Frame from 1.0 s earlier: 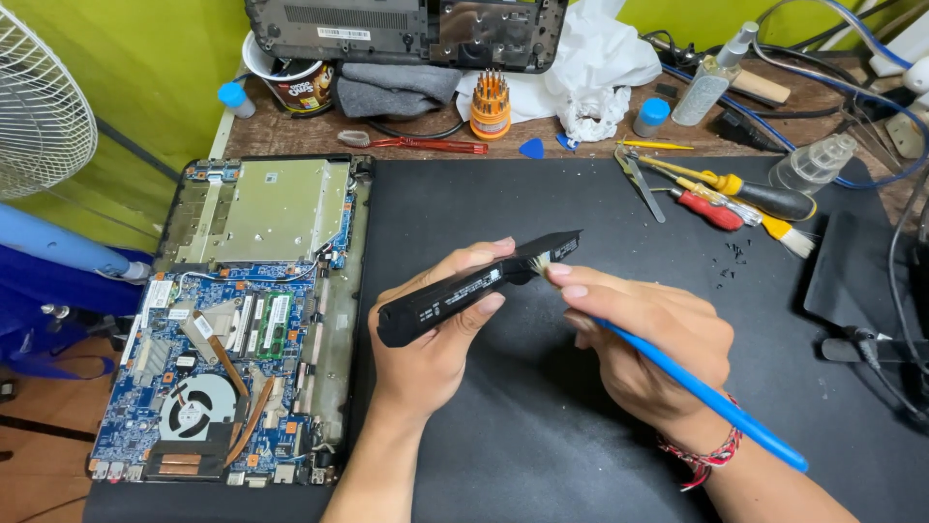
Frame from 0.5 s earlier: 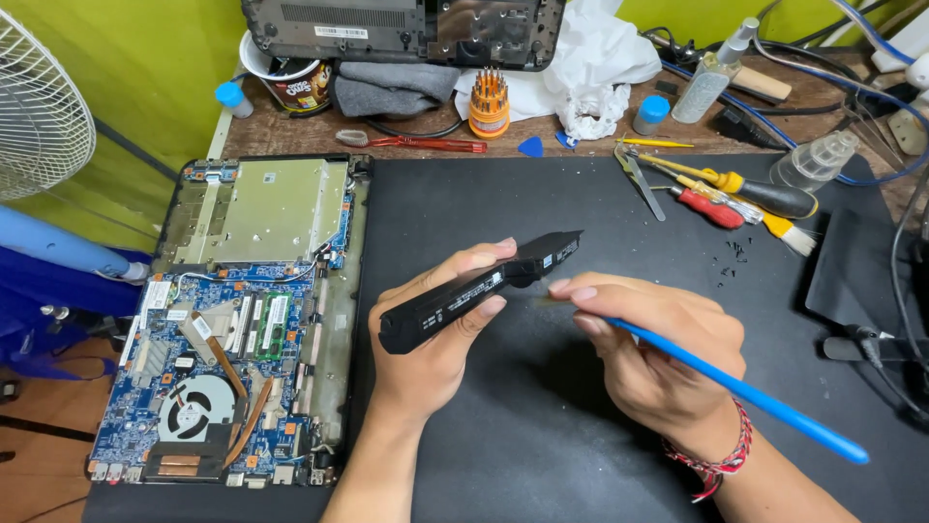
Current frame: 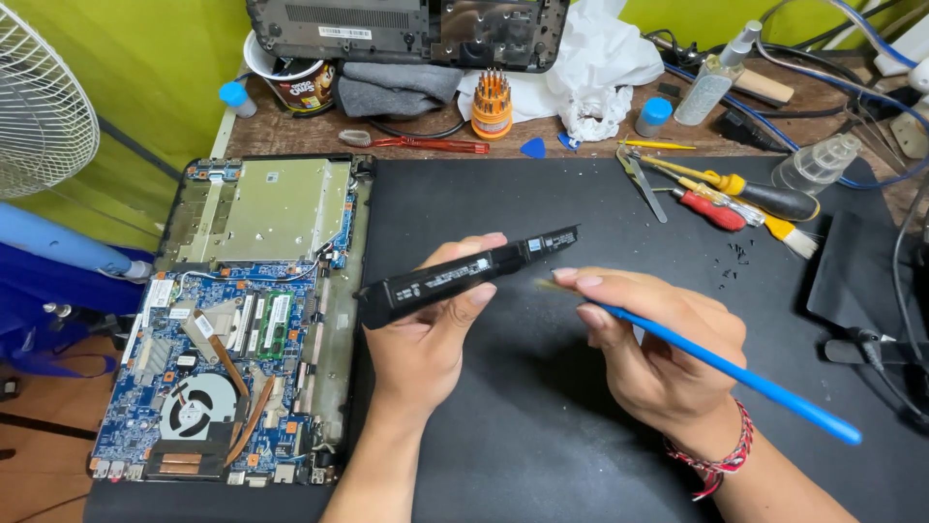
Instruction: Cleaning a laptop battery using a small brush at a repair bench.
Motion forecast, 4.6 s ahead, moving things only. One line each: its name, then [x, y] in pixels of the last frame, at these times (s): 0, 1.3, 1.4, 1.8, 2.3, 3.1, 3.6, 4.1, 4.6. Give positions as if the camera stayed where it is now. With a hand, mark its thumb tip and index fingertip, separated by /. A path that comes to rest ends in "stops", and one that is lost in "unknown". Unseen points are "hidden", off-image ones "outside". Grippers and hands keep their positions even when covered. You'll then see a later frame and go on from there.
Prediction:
black laptop battery: [467, 275] [453, 264] [443, 259] [442, 259] [417, 239] [442, 253] [433, 247] [418, 243] [418, 242]
blue-handled small brush: [697, 353] [605, 249] [613, 244] [611, 274] [662, 193] [594, 239] [687, 183] [693, 254] [677, 256]
left hand: [488, 281]/[494, 248] [474, 277]/[462, 237] [465, 271]/[452, 249] [468, 271]/[449, 241] [401, 259]/[390, 239] [378, 248]/[391, 228] [369, 243]/[382, 216] [369, 258]/[372, 236] [370, 243]/[374, 289]
right hand: [593, 299]/[591, 288] [583, 248]/[574, 242] [596, 242]/[588, 233] [565, 247]/[556, 240] [636, 215]/[609, 238] [608, 264]/[561, 288] [675, 214]/[624, 222] [610, 244]/[602, 247] [603, 249]/[595, 263]

